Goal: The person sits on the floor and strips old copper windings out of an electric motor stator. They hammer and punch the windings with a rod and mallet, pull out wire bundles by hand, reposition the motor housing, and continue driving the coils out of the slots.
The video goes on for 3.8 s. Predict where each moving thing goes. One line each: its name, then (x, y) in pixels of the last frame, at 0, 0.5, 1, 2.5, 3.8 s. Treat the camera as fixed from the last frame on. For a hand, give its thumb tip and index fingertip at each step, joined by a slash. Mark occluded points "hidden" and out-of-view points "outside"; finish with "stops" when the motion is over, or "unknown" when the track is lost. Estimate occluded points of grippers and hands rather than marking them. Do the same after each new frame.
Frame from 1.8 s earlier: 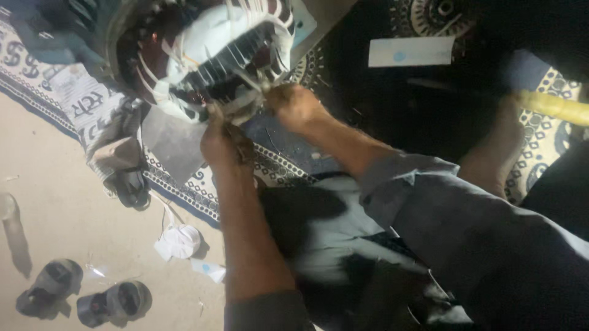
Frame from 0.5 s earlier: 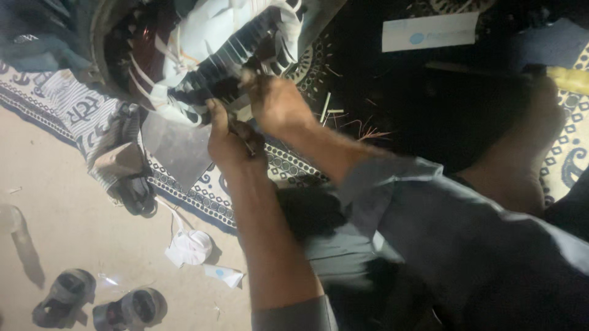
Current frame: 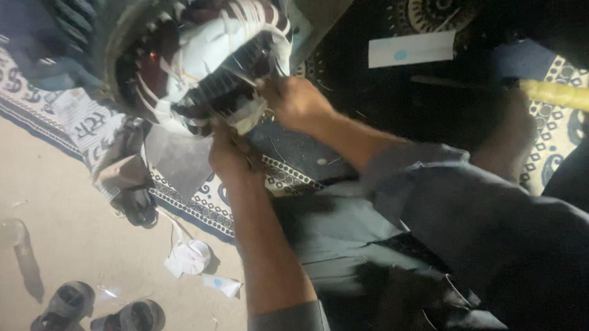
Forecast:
metal-handled hammer: (245, 77) (262, 87) (251, 88) (253, 103) (256, 92)
thin flat metal rod: (214, 114) (226, 120) (229, 122) (219, 125) (229, 117)
left hand: (216, 120)/(231, 132) (231, 126)/(251, 136) (232, 127)/(249, 125) (220, 129)/(240, 138) (231, 125)/(250, 136)
right hand: (262, 86)/(269, 100) (283, 103)/(290, 122) (264, 98)/(271, 111) (271, 121)/(278, 140) (277, 107)/(283, 130)

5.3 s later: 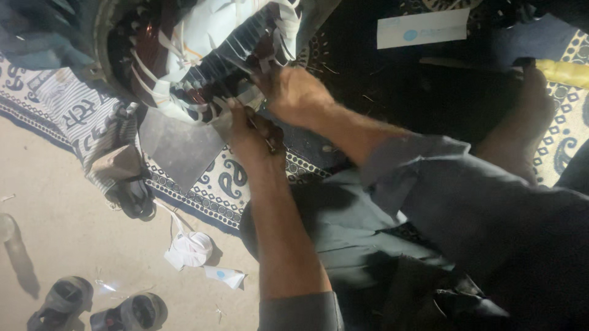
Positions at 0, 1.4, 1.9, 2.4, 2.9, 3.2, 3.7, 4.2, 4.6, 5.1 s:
metal-handled hammer: (247, 70) (252, 69) (260, 80) (266, 81) (288, 59) (265, 82) (250, 77) (268, 70) (275, 101) (281, 103)
thin flat metal rod: (234, 99) (244, 111) (240, 109) (242, 111) (248, 109) (241, 106) (241, 111) (240, 113) (245, 128) (238, 126)
left hand: (229, 101)/(248, 116) (238, 116)/(257, 124) (238, 113)/(258, 125) (240, 113)/(264, 127) (243, 111)/(263, 126) (239, 111)/(257, 119) (239, 112)/(262, 116) (238, 112)/(250, 111) (232, 118)/(249, 126) (227, 123)/(248, 120)
right hand: (259, 69)/(270, 88) (280, 94)/(282, 89) (287, 103)/(294, 95) (291, 108)/(293, 96) (305, 84)/(315, 78) (294, 99)/(299, 112) (276, 96)/(284, 96) (292, 89)/(293, 98) (302, 129)/(300, 123) (308, 131)/(307, 116)

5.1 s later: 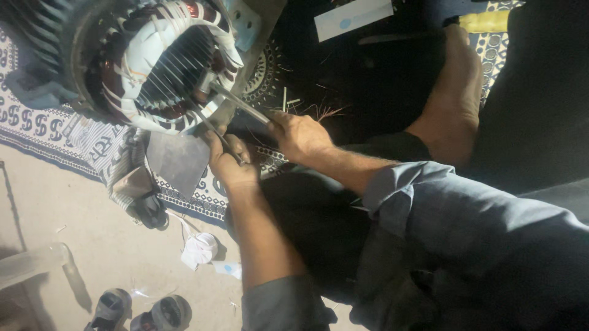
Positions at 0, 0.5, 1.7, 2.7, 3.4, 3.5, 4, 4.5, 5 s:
metal-handled hammer: (243, 106) (243, 105) (258, 91) (249, 100) (217, 80) (208, 75) (210, 79) (212, 83) (207, 74)
thin flat metal rod: (215, 132) (217, 129) (213, 139) (200, 129) hidden hidden hidden hidden hidden
left hand: (206, 132)/(223, 126) (208, 133)/(228, 123) (213, 146)/(229, 147) (186, 118)/(199, 123) (192, 101)/(196, 93) (186, 96)/(196, 81) (183, 101)/(191, 80) (192, 102)/(196, 86) (193, 110)/(201, 88)
right hand: (269, 124)/(272, 113) (271, 123)/(275, 125) (286, 111)/(289, 114) (276, 120)/(275, 117) (229, 87)/(225, 75) (218, 81)/(209, 62) (207, 85)/(204, 77) (216, 79)/(215, 72) (218, 82)/(207, 61)

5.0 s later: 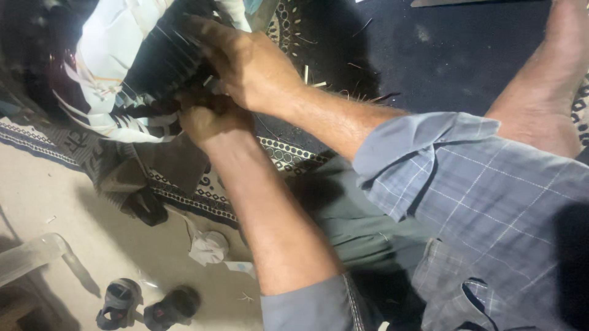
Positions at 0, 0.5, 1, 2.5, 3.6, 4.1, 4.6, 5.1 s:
metal-handled hammer: (199, 44) (190, 48) (229, 58) (229, 62) (230, 36) (226, 44) stops
thin flat metal rod: hidden hidden (210, 100) (228, 104) (229, 91) (227, 81) (242, 93) (238, 89)
left hand: (182, 88)/(190, 58) (186, 84)/(192, 54) (211, 104)/(223, 91) (228, 112)/(248, 121) (232, 100)/(248, 102) (222, 83)/(244, 96) (231, 90)/(252, 98) (246, 102)/(269, 113)
right hand: (216, 55)/(197, 24) (219, 73)/(208, 51) (252, 76)/(237, 50) (268, 83)/(244, 57) (269, 58)/(245, 29) (249, 48)/(213, 28) (266, 62)/(236, 34) (292, 74)/(255, 50)

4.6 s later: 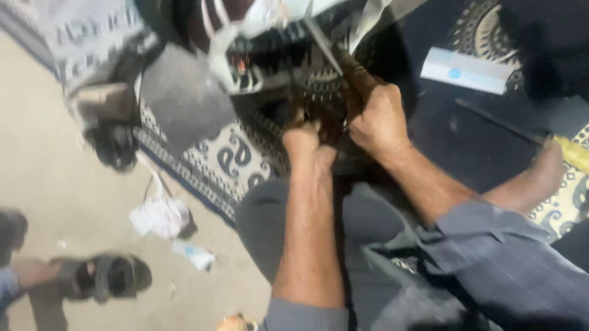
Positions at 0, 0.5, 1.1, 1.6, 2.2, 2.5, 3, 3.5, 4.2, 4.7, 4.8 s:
metal-handled hammer: (326, 52) (318, 54) (319, 53) (340, 40) (327, 43) (326, 47) (346, 34) (339, 25) (326, 35) (331, 38) (330, 42)
thin flat metal rod: (300, 96) (295, 90) (296, 94) (300, 75) (303, 79) (304, 81) (306, 66) (315, 68) (316, 81) (308, 74) (306, 74)
left hand: (290, 88)/(309, 104) (293, 104)/(310, 124) (289, 105)/(307, 130) (299, 83)/(312, 116) (303, 92)/(320, 124) (304, 93)/(319, 124) (308, 77)/(325, 106) (312, 75)/(330, 98) (311, 86)/(328, 113) (307, 88)/(326, 113) (306, 93)/(322, 119)
right hand: (346, 84)/(338, 50) (357, 105)/(338, 70) (362, 103)/(339, 68) (377, 80)/(356, 47) (366, 84)/(346, 56) (361, 85)/(345, 54) (379, 70)/(366, 37) (368, 62)/(351, 42) (369, 88)/(352, 54) (382, 91)/(370, 62) (380, 100)/(363, 62)

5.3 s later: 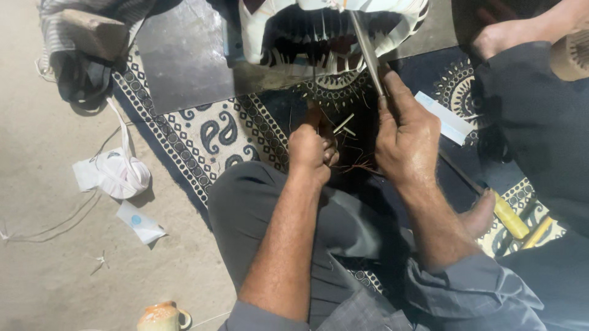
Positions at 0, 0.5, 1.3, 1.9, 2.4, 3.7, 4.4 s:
metal-handled hammer: (368, 55) (353, 57) (352, 56) (360, 46) (363, 46) (376, 58) (352, 61)
thin flat metal rod: (314, 81) (320, 87) (320, 88) (331, 71) (334, 79) (334, 88) (333, 93)
left hand: (312, 106)/(322, 129) (319, 115)/(326, 131) (316, 106)/(330, 130) (328, 86)/(342, 114) (327, 96)/(343, 120) (336, 119)/(348, 140) (327, 112)/(346, 137)
right hand: (384, 101)/(389, 74) (378, 108)/(371, 77) (375, 97)/(369, 65) (377, 92)/(369, 66) (386, 103)/(379, 75) (394, 111)/(399, 83) (380, 110)/(381, 94)

